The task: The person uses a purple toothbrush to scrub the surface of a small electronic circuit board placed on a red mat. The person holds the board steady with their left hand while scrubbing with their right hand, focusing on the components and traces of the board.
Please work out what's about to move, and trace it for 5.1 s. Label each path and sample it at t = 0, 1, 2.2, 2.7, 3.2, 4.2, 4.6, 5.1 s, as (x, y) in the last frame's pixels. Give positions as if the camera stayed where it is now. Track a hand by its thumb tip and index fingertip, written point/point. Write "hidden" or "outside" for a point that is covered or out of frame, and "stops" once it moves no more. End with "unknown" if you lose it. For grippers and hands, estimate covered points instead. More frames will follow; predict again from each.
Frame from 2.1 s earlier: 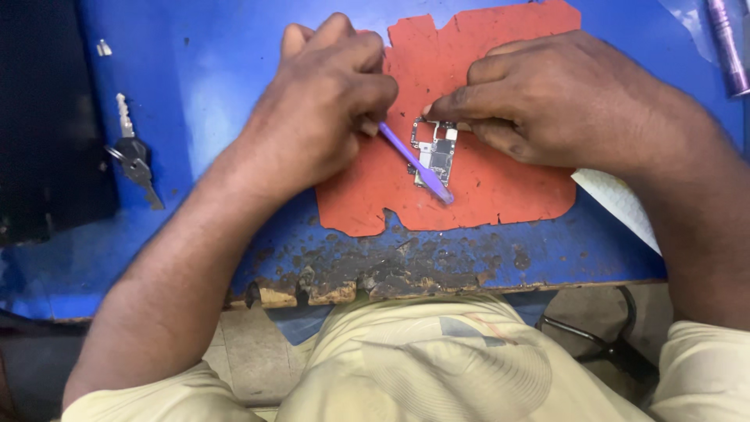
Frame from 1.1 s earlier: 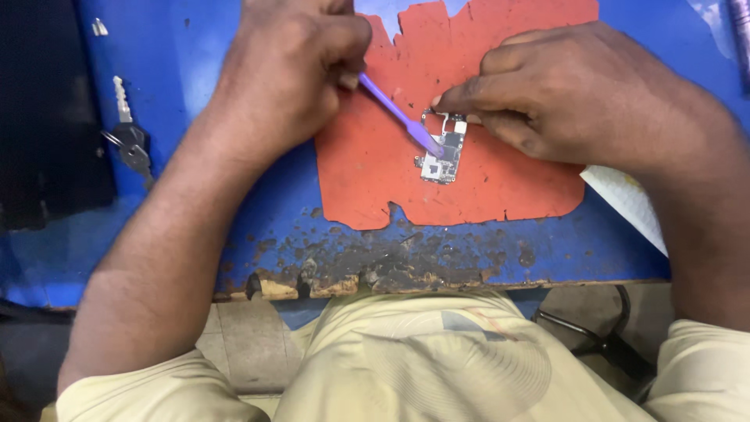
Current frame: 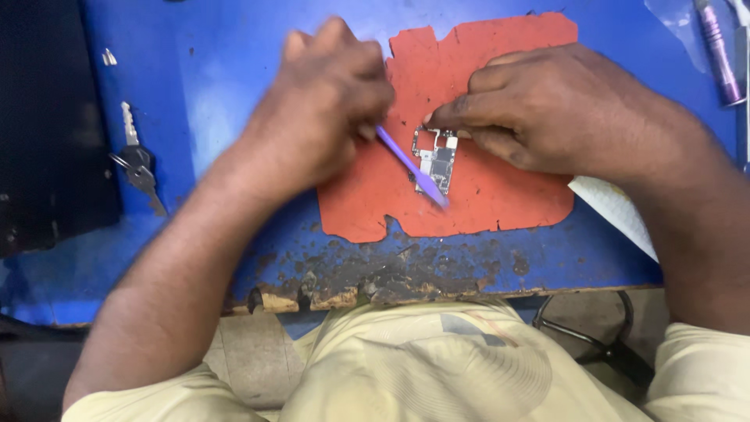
purple toothbrush: (387, 138) (371, 105) (378, 108) (377, 111) (393, 127) (380, 104) (386, 111) (375, 110)
left hand: (362, 122)/(370, 120) (345, 90)/(343, 87) (354, 94)/(351, 91) (348, 95)/(350, 95) (359, 116)/(364, 117) (355, 93)/(352, 95) (356, 96)/(361, 98) (352, 98)/(349, 94)

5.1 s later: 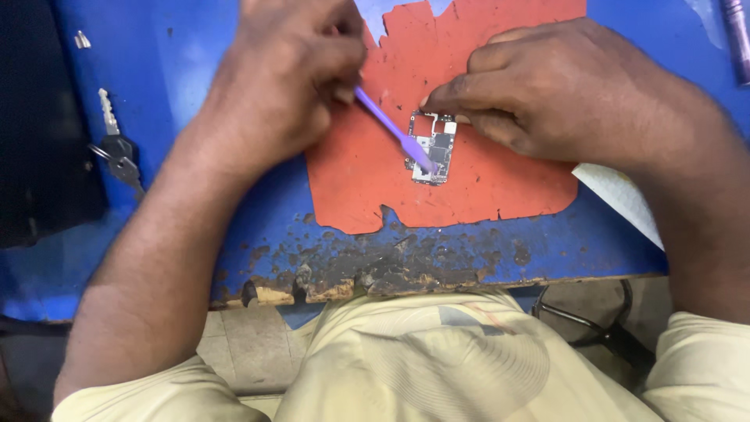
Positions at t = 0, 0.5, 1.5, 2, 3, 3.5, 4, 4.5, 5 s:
purple toothbrush: (366, 101) (388, 137) (383, 101) (396, 110) (373, 85) (393, 108) (391, 101) (380, 93) (385, 119)
left hand: (342, 89)/(337, 84) (358, 126)/(365, 122) (348, 89)/(352, 91) (352, 100)/(366, 98) (336, 75)/(346, 82) (354, 98)/(365, 103) (349, 89)/(362, 93) (351, 90)/(355, 90) (354, 110)/(363, 108)

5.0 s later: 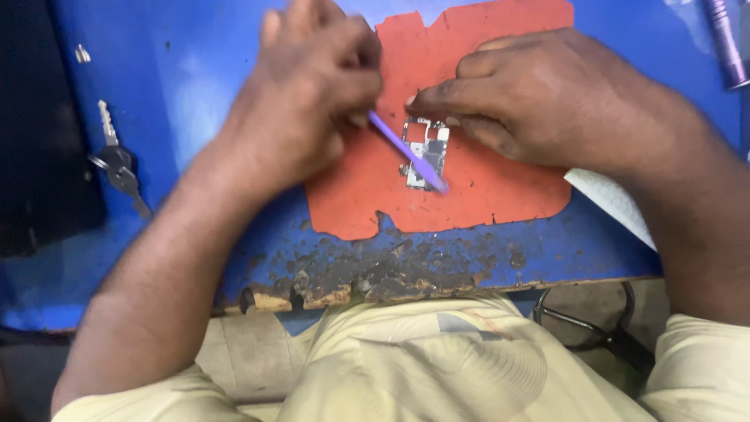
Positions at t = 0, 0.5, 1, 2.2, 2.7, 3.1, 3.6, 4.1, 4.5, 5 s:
purple toothbrush: (380, 124) (393, 145) (376, 115) (373, 115) (385, 132) (364, 104) (388, 141) (361, 104) (368, 116) (348, 99)
left hand: (349, 116)/(357, 113) (362, 137)/(373, 133) (347, 101)/(353, 98) (346, 103)/(344, 101) (356, 122)/(364, 118) (338, 91)/(332, 92) (357, 130)/(368, 128) (330, 92)/(331, 92) (335, 105)/(339, 105) (315, 92)/(319, 84)
right hand: (472, 125)/(426, 115) (453, 124)/(422, 114) (461, 128)/(423, 116) (464, 126)/(423, 117) stops

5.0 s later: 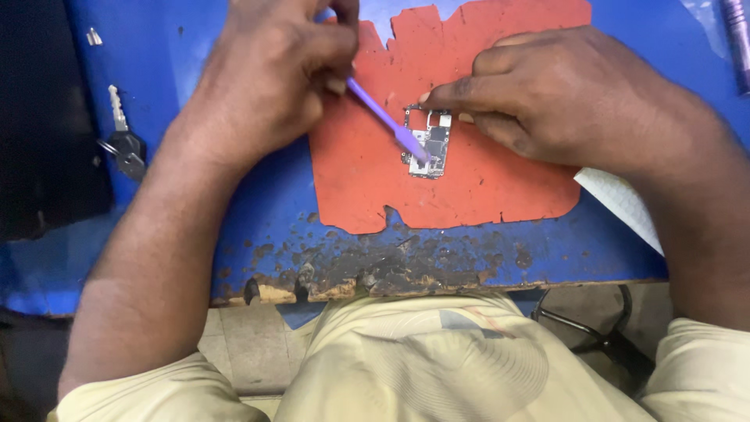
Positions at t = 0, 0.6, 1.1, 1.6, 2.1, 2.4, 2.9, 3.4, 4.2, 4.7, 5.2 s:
purple toothbrush: (360, 93) (361, 96) (367, 111) (383, 125) (380, 113) (379, 115) (361, 88) (370, 111) (374, 110) (361, 92) (379, 117)
left hand: (326, 85)/(331, 77) (337, 81)/(334, 75) (343, 97)/(344, 92) (351, 115)/(360, 108) (347, 96)/(355, 93) (351, 100)/(353, 101) (324, 78)/(328, 70) (336, 99)/(342, 99) (345, 93)/(344, 97) (337, 81)/(336, 81) (351, 100)/(358, 103)
right hand: (478, 124)/(435, 112) (501, 107)/(475, 90) (589, 34)/(571, 18) (595, 16)/(576, 9) (580, 12)/(557, 15) (578, 11)/(554, 12) (577, 13)/(554, 11) stops

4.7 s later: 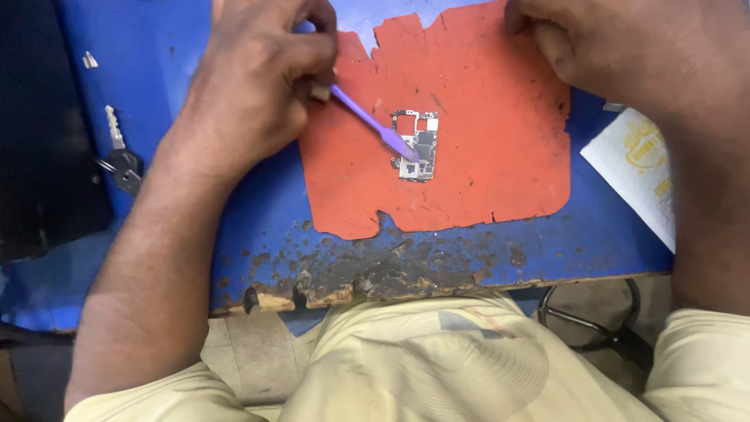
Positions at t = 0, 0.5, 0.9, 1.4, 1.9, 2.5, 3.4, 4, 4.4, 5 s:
purple toothbrush: (345, 100) (364, 124) (335, 93) (361, 122) (361, 116) (346, 101) (439, 132) (472, 66) (468, 86) (430, 148)
small circuit board: (415, 145) (415, 145) (415, 145) (415, 145) (415, 145) (415, 145) (415, 145) (415, 145) (413, 147) (414, 172)
left hand: (320, 90)/(318, 91) (335, 109)/(341, 111) (306, 81)/(314, 70) (332, 117)/(335, 107) (334, 102)/(334, 103) (321, 92)/(320, 96) (400, 119)/(390, 100) (312, 77)/(343, 59) (376, 134)/(401, 110) (364, 131)/(419, 110)
right hand: (544, 16)/(525, 18) (546, 12)/(528, 16) (543, 20)/(525, 24) (543, 20)/(523, 21) (540, 16)/(524, 19) (544, 16)/(525, 17) (459, 131)/(427, 101) (518, 63)/(468, 53) (492, 75)/(477, 54) (463, 127)/(456, 134)

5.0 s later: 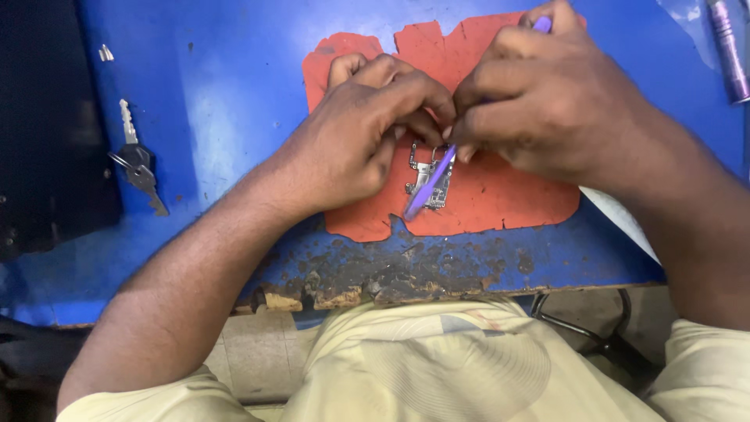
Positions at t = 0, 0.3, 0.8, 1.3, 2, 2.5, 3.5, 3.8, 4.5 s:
purple toothbrush: (451, 152) (451, 154) (471, 108) (470, 113) (469, 111) (470, 116) (475, 105) (477, 102) (455, 141)
left hand: (385, 132)/(444, 113) (387, 132)/(449, 104) (381, 130)/(447, 95) (379, 137)/(456, 79) (381, 135)/(460, 63) (382, 136)/(462, 58) (385, 136)/(466, 56) stops
right hand: (485, 132)/(479, 139) (489, 136)/(478, 138) (493, 107)/(487, 96) (486, 121)/(481, 111) (488, 104)/(482, 104) (491, 121)/(486, 111) (490, 107)/(487, 102) (488, 107)/(492, 98) (493, 129)/(486, 119)

